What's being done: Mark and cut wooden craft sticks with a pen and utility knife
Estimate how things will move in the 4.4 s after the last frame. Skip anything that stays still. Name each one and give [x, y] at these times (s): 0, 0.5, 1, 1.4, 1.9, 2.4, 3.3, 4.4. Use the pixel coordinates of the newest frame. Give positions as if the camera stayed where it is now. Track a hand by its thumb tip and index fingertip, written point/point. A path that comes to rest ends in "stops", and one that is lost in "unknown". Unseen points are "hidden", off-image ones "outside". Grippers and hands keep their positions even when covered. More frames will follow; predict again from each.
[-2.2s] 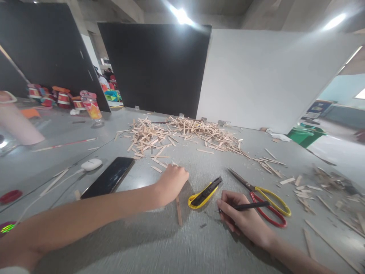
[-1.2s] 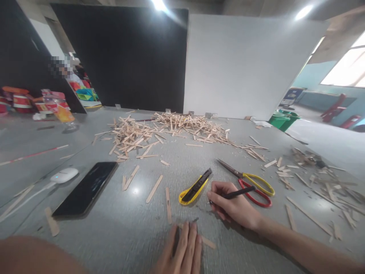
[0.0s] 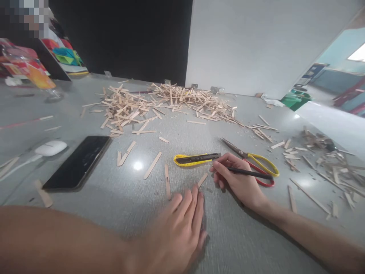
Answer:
black pen: [242, 172] [241, 197] [239, 203] [241, 202] [243, 187] [234, 188] stops
wooden craft stick: [199, 184] [205, 194] [204, 201] [199, 190] stops
left hand: [209, 230]/[203, 195] [204, 233]/[213, 206] [208, 239]/[216, 214] [209, 233]/[206, 203] [212, 235]/[205, 203] [206, 232]/[204, 202] [201, 235]/[203, 204] [201, 233]/[203, 204]
right hand: [212, 161]/[216, 168] [207, 177]/[212, 184] [209, 179]/[211, 185] [209, 179]/[212, 187] [205, 179]/[213, 187] [199, 186]/[214, 197] stops

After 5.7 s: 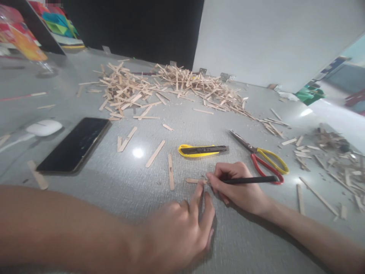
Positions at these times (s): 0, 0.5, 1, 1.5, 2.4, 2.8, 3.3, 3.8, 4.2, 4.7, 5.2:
black pen: [244, 180] [243, 180] [264, 159] [244, 182] [240, 178] [240, 179] [240, 179] [241, 178] [241, 178] [244, 179] [240, 177]
right hand: [204, 178]/[220, 189] [204, 179]/[222, 192] [226, 149]/[234, 163] [204, 177]/[220, 192] [205, 175]/[221, 190] [203, 176]/[221, 191] [204, 176]/[222, 191] [206, 176]/[224, 191] [206, 178]/[224, 191] [205, 177]/[224, 189] [203, 175]/[220, 188]

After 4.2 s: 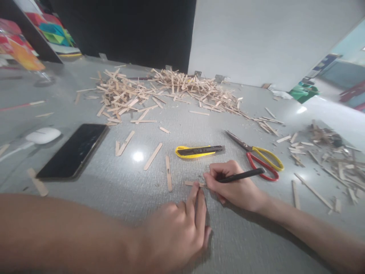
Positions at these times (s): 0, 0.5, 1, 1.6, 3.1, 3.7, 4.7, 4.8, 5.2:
black pen: [236, 177] [238, 178] [235, 176] [235, 176] [237, 167] [232, 177] stops
right hand: [202, 178]/[220, 190] [201, 178]/[220, 188] [200, 175]/[217, 187] [199, 176]/[218, 188] [201, 170]/[217, 186] [198, 173]/[212, 187] stops

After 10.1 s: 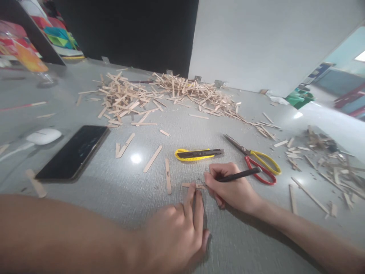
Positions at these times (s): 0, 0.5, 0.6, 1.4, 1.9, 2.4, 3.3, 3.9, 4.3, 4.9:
black pen: [233, 177] [233, 177] [233, 177] [225, 146] [230, 149] [236, 153] stops
yellow utility knife: [198, 155] [198, 155] [198, 155] [198, 155] [199, 153] [248, 136] [258, 190] [258, 191] [260, 200] [263, 205]
wooden craft stick: [198, 186] [198, 186] [198, 186] [200, 186] [200, 182] [204, 186] stops
left hand: [202, 229]/[200, 194] [202, 229]/[200, 194] [202, 229]/[200, 194] [206, 226]/[214, 192] [207, 227]/[206, 196] [207, 229]/[211, 194] [206, 233]/[216, 194] [207, 234]/[217, 194] [210, 239]/[219, 196] [212, 242]/[219, 195]
right hand: [202, 178]/[216, 192] [201, 178]/[217, 192] [201, 178]/[217, 192] [233, 141]/[229, 130] [219, 158]/[207, 154] [228, 152]/[233, 152] [212, 178]/[207, 185] [211, 179]/[207, 187] [213, 181]/[210, 191] [213, 183]/[218, 196]

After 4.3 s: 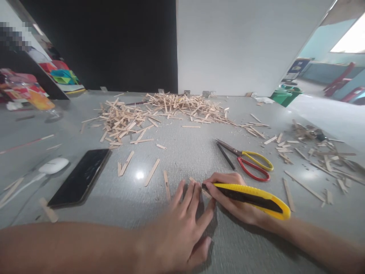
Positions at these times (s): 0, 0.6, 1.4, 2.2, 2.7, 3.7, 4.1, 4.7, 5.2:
yellow utility knife: [247, 196] [250, 201] [254, 200] [250, 196] [249, 196] [253, 201] [254, 200] [250, 195] [249, 195]
left hand: [211, 242]/[215, 199] [214, 245]/[216, 198] [211, 242]/[215, 201] [213, 247]/[216, 196] [212, 246]/[215, 196] [219, 255]/[218, 205] [214, 247]/[218, 204] [212, 250]/[220, 203] [213, 250]/[219, 202]
right hand: [207, 185]/[207, 195] [207, 187]/[213, 199] [209, 186]/[220, 200] [208, 185]/[209, 194] [207, 185]/[211, 196] [209, 188]/[219, 200] [209, 187]/[223, 200] [209, 185]/[212, 196] [207, 185]/[209, 194]

